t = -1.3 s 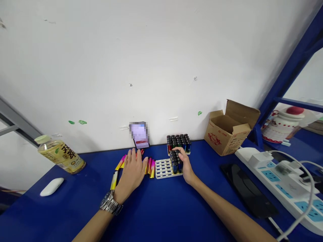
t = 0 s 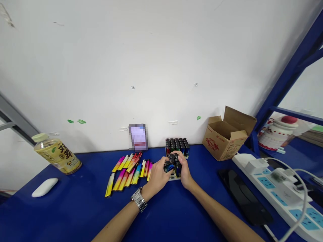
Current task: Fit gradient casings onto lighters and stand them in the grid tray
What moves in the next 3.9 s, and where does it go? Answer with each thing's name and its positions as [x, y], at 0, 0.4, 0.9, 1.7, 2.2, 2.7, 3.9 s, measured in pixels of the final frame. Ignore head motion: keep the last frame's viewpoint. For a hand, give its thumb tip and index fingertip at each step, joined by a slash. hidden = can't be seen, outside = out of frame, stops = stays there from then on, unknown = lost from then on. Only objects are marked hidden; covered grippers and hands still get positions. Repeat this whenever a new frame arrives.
bunch of blue-gold lighters: [169, 166] [161, 162] [165, 161] [148, 170] [149, 172] hidden hidden
left hand: [172, 167]/[169, 162] [165, 161]/[164, 160] [171, 161]/[171, 158] [151, 165]/[144, 167] [145, 163]/[141, 161] unknown

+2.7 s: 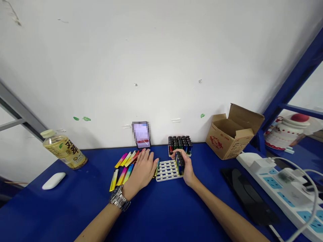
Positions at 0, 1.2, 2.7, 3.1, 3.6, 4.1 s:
white grid tray: [169, 170] [170, 173] [173, 173] [173, 174] [171, 175] [177, 174]
bunch of green and blue lighters: [180, 163] [180, 164] [178, 163] [177, 161] [171, 161] [153, 168]
right hand: [183, 153]/[174, 153] [180, 155]/[174, 159] [181, 153]/[175, 154] [181, 151]/[173, 149] [183, 150]/[169, 156] [174, 165]/[177, 171]

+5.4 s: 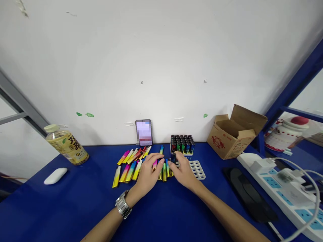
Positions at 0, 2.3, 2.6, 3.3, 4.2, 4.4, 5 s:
blue-gold gradient lighter: [173, 162] [187, 170] [189, 166] [184, 162] [179, 167] stops
teal-gold gradient lighter: hidden [160, 167] [160, 167] [160, 167] [159, 172] [162, 173] [188, 156]
right hand: [171, 161]/[171, 163] [185, 152]/[183, 167] [187, 151]/[187, 165] [187, 148]/[182, 158] [177, 159]/[178, 148] [172, 168]/[172, 163] [182, 156]/[182, 164]

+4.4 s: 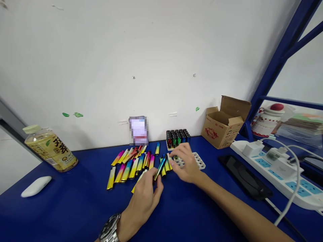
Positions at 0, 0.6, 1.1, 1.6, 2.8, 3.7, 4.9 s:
teal-gold gradient lighter: [160, 168] [184, 148] [184, 151] [179, 149] [178, 153] [178, 155] hidden
green-gold gradient lighter: [164, 169] [164, 169] [164, 169] [160, 169] [157, 173] [151, 178] [177, 157]
left hand: [158, 178]/[160, 172] [166, 182]/[167, 169] [165, 184]/[168, 175] [164, 182]/[167, 179] [156, 177]/[158, 176] [152, 167]/[151, 186] [159, 175]/[161, 164]
right hand: [170, 159]/[169, 154] [179, 145]/[179, 154] [180, 148]/[188, 155] [182, 143]/[179, 148] [178, 151]/[179, 154] [176, 168]/[183, 161] [180, 154]/[178, 153]

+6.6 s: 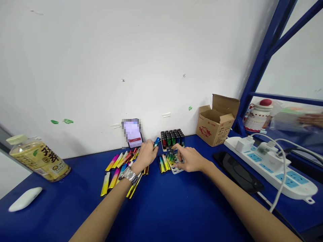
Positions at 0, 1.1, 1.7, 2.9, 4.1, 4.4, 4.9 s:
white grid tray: [181, 164] [172, 166] stops
blue-gold gradient lighter: [156, 144] [145, 180] [148, 180] [163, 160] stops
left hand: [157, 147]/[155, 148] [154, 171]/[149, 186] [158, 174]/[152, 185] [141, 170]/[140, 168] [143, 173]/[139, 177] [141, 168]/[140, 170] [145, 167]/[144, 164]
right hand: [174, 166]/[173, 152] [163, 163]/[166, 161] [165, 164]/[168, 163] [163, 164]/[161, 159] [158, 175]/[162, 174] [155, 183]/[162, 178] [157, 180]/[162, 178]

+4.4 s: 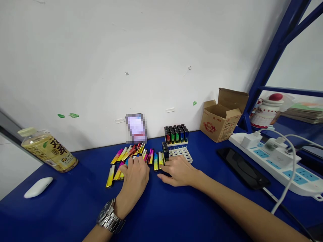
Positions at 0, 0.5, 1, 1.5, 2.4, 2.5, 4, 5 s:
pink-gold gradient lighter: [146, 159] [142, 159] [143, 168] [146, 165] [169, 158] stops
blue-gold gradient lighter: hidden hidden hidden hidden [143, 170] [144, 170] [147, 172] [150, 172]
left hand: [144, 161]/[143, 164] [149, 160]/[148, 157] [142, 155]/[143, 174] [145, 154]/[150, 170] [148, 178]/[142, 186] [151, 179]/[148, 182] [148, 159]/[149, 178] [147, 158]/[156, 171]
right hand: [159, 176]/[165, 172] [161, 173]/[166, 172] [161, 175]/[163, 170] [160, 173]/[163, 171] [169, 157]/[167, 156] [169, 158]/[166, 156] [167, 158]/[169, 159] [174, 154]/[179, 163]

